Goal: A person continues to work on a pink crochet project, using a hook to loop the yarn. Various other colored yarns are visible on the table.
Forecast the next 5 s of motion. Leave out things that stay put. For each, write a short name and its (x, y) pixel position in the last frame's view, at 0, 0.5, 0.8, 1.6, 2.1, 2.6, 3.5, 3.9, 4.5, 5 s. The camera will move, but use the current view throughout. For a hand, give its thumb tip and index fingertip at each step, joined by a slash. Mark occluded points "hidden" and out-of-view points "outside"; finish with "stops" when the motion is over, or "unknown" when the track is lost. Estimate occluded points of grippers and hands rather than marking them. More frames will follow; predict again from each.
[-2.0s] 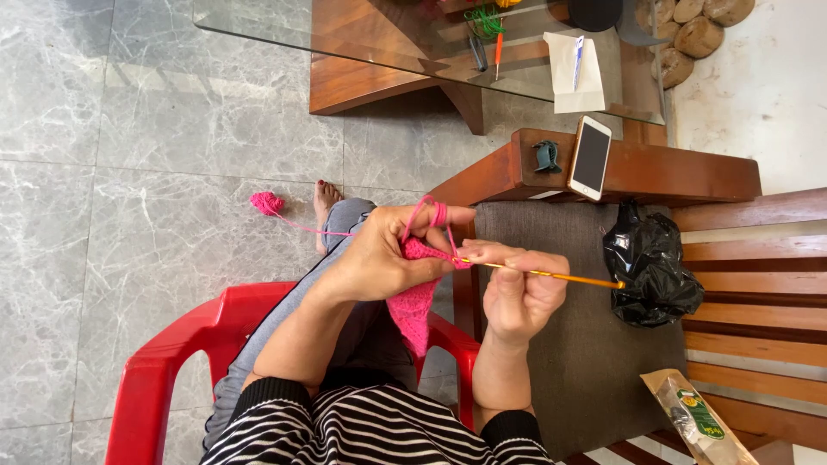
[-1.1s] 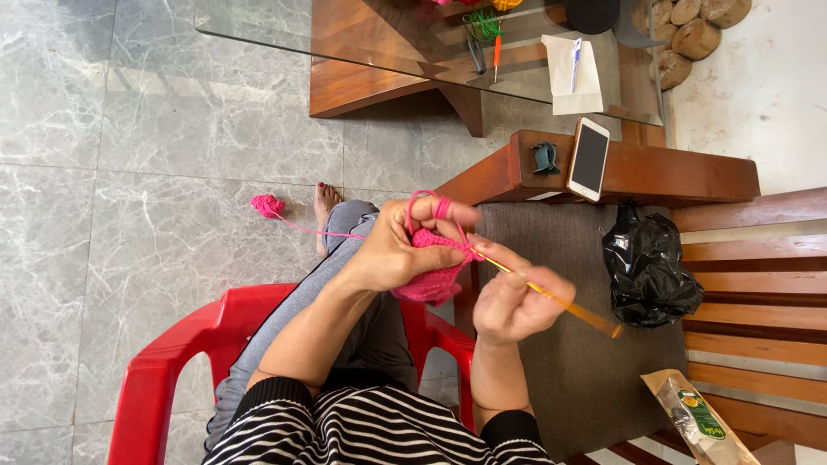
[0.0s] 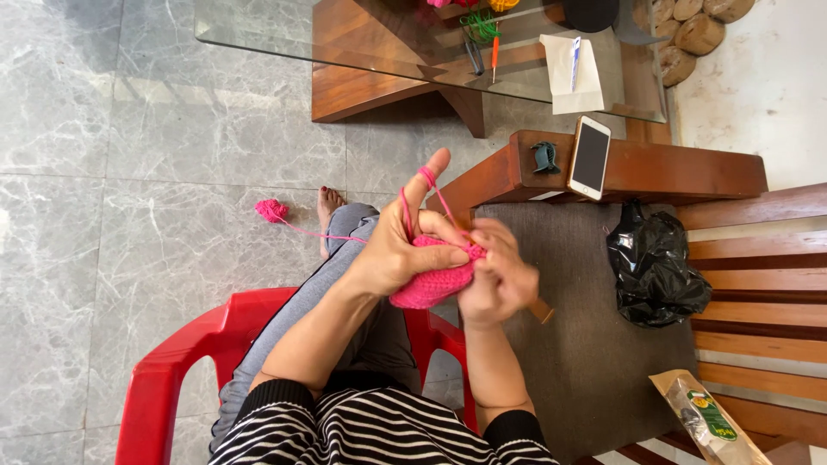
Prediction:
gold crochet hook: (504, 273) (546, 268) (535, 250) (528, 252) (539, 258) (524, 257) (530, 271) (540, 287) (541, 265) (519, 243)
pink crochet piece: (433, 274) (431, 287) (429, 290) (456, 287) (475, 257) (460, 263) (445, 269) (438, 274) (423, 294) (458, 259)
left hand: (470, 268)/(443, 157) (461, 266)/(453, 166) (458, 268)/(466, 184) (467, 217)/(437, 234) (506, 266)/(476, 164) (490, 254)/(450, 166) (473, 252)/(454, 165) (473, 263)/(468, 181) (456, 279)/(471, 246) (485, 259)/(462, 194)
right hand: (479, 268)/(472, 265) (528, 264)/(530, 265) (525, 253)/(526, 250) (525, 255)/(523, 253) (526, 256)/(530, 254) (509, 253)/(514, 256) (511, 262)/(512, 257) (521, 276)/(526, 273) (532, 269)/(530, 263) (511, 241)/(514, 241)

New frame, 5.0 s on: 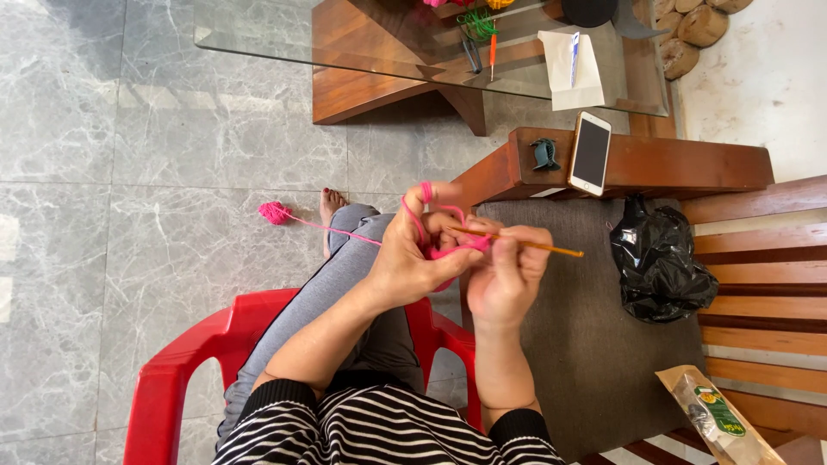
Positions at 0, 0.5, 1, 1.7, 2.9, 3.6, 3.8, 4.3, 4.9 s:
gold crochet hook: (516, 242) (545, 246) (547, 284) (547, 250) (516, 289) (518, 267) (518, 274) (517, 270) (534, 259)
pink crochet piece: (455, 258) (470, 273) (457, 278) (455, 269) (444, 285) (453, 268) (454, 265) (440, 265) (424, 291)
left hand: (482, 258)/(457, 194) (446, 302)/(454, 169) (482, 279)/(478, 181) (484, 270)/(477, 185) (470, 272)/(471, 193) (478, 265)/(474, 196) (486, 261)/(482, 198) (466, 256)/(461, 184) (446, 273)/(447, 250)
right hand: (508, 239)/(510, 239) (547, 247)/(543, 243) (535, 281)/(535, 273) (547, 252)/(544, 244) (496, 279)/(499, 277) (504, 263)/(507, 262) (502, 267)/(506, 264) (499, 263)/(502, 257) (525, 263)/(526, 257)

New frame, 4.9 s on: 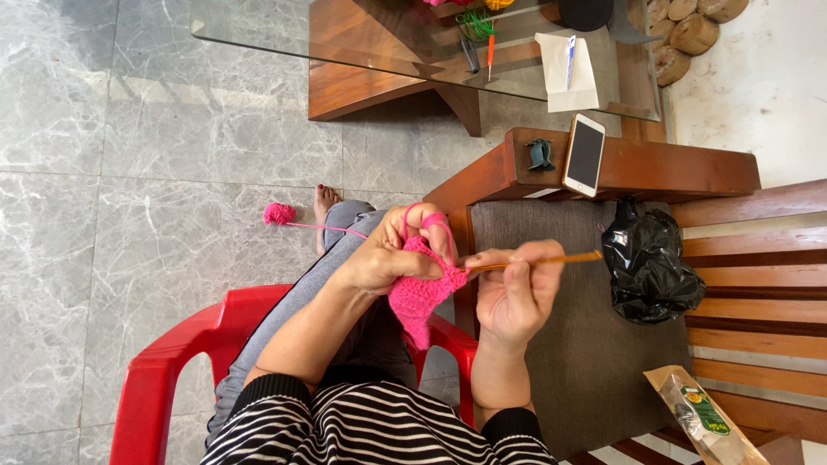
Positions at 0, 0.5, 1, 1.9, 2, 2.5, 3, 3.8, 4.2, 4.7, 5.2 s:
gold crochet hook: (530, 262) (523, 274) (516, 275) (526, 257) (523, 263) (517, 279) (530, 253) (535, 272) (507, 297) (524, 276) (480, 283)
pink crochet piece: (421, 292) (453, 269) (434, 280) (434, 281) (443, 270) (455, 262) (442, 279) (426, 288) (424, 285) (424, 281) (441, 256)
left hand: (443, 274)/(445, 251) (475, 274)/(452, 168) (462, 275)/(427, 155) (465, 269)/(456, 186) (471, 261)/(449, 185) (491, 260)/(476, 186) (466, 279)/(481, 209) (453, 267)/(474, 216) (452, 253)/(467, 213) (446, 259)/(466, 226) (474, 256)/(467, 193)
right hand: (521, 265)/(522, 260) (507, 265)/(507, 265) (501, 275)/(499, 268) (522, 259)/(517, 257) (517, 265)/(515, 260) (492, 257)/(494, 258) (527, 257)/(522, 252) (513, 264)/(515, 261) (480, 276)/(472, 275) (493, 266)/(493, 266) (466, 263)/(477, 269)

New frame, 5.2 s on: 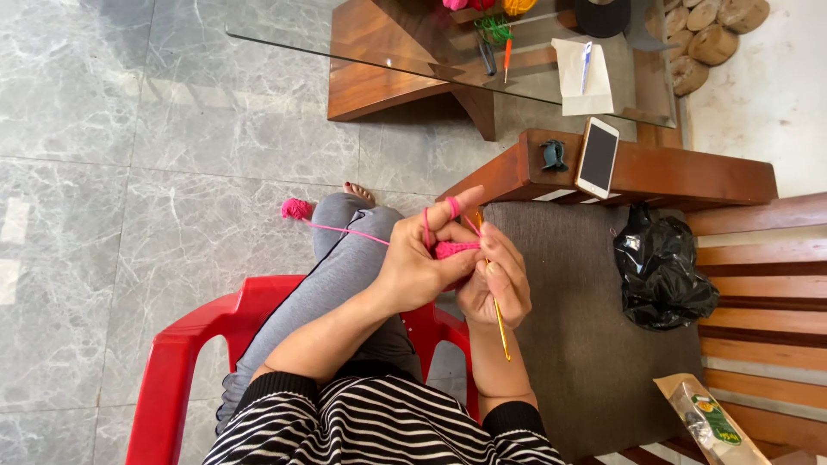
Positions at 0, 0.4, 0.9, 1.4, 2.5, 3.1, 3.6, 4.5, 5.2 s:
gold crochet hook: (492, 284) (523, 303) (517, 252) (573, 287) (437, 240) (473, 258) (477, 249) (456, 262) (458, 277)
pink crochet piece: (455, 257) (442, 267) (449, 269) (461, 306) (388, 280) (377, 288) (374, 297) (382, 284) (374, 284)
left hand: (488, 258)/(482, 196) (473, 259)/(480, 191) (477, 266)/(477, 219) (504, 291)/(529, 212) (420, 235)/(398, 169) (403, 270)/(385, 181) (393, 267)/(402, 204) (424, 270)/(406, 188) (402, 262)/(371, 164)
right hand: (479, 264)/(490, 270) (506, 291)/(511, 283) (501, 250)/(505, 248) (553, 284)/(558, 290) (417, 232)/(427, 233) (455, 259)/(460, 259) (467, 250)/(471, 252) (439, 255)/(446, 255) (435, 275)/(436, 266)

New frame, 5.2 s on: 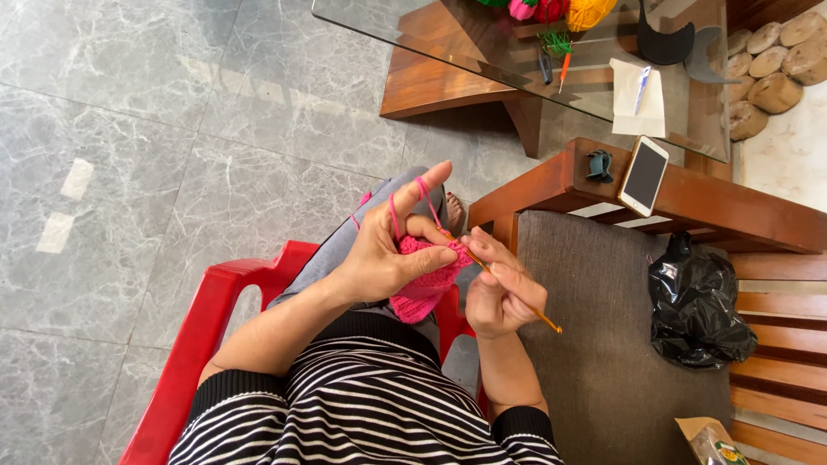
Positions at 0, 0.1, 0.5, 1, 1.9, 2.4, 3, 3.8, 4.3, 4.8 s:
gold crochet hook: (508, 284) (512, 290) (522, 291) (523, 285) (497, 283) (533, 266) (537, 273) (507, 244) (559, 268) (502, 209)
pink crochet piece: (425, 278) (426, 278) (412, 281) (426, 280) (440, 274) (436, 279) (421, 286) (437, 270) (462, 298) (432, 261)
left hand: (455, 260)/(440, 163) (455, 260)/(445, 169) (440, 262)/(457, 193) (454, 261)/(446, 176) (465, 258)/(449, 186) (456, 253)/(450, 180) (446, 260)/(464, 199) (471, 275)/(472, 195) (367, 256)/(382, 291) (420, 227)/(433, 140)
right hand: (485, 278)/(488, 270) (493, 285)/(494, 276) (507, 289)/(514, 285) (512, 283)/(516, 276) (476, 270)/(476, 269) (528, 267)/(526, 261) (529, 277)/(533, 270) (509, 243)/(508, 240) (573, 265)/(562, 264) (513, 208)/(510, 209)

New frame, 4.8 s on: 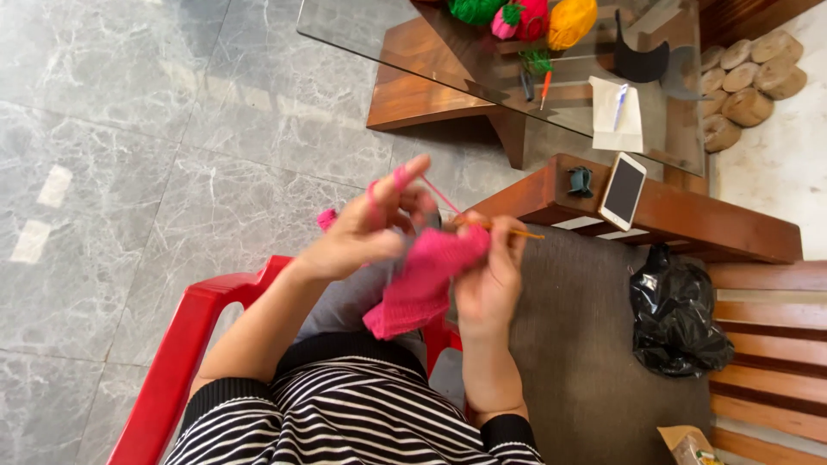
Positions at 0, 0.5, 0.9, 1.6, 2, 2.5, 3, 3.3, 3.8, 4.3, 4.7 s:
gold crochet hook: (494, 227) (455, 226) (491, 201) (529, 234) (563, 260) (514, 266) (538, 272) (539, 276) (540, 276) (526, 295) (491, 283)
pink crochet piece: (424, 280) (399, 266) (402, 261) (433, 273) (480, 255) (424, 293) (419, 292) (417, 292) (415, 294) (415, 296) (430, 304)
small pink yarn ball: (327, 220) (327, 220) (327, 220) (217, 118) (261, 115) (301, 99) stops
left hand: (413, 251)/(425, 162) (425, 220)/(406, 165) (438, 215)/(420, 169) (477, 240)/(472, 196) (512, 258)/(521, 188) (478, 276)/(477, 196) (464, 278)/(482, 215) (466, 275)/(484, 213) (463, 274)/(484, 212) (466, 269)/(481, 214) (481, 268)/(469, 199)
right hand: (504, 227)/(501, 227) (445, 215)/(443, 203) (499, 198)/(501, 189) (535, 233)/(537, 230) (579, 261)/(575, 237) (517, 265)/(517, 264) (533, 273)/(534, 271) (526, 274)/(529, 275) (528, 274)/(531, 275) (503, 280)/(514, 286) (479, 272)/(491, 281)

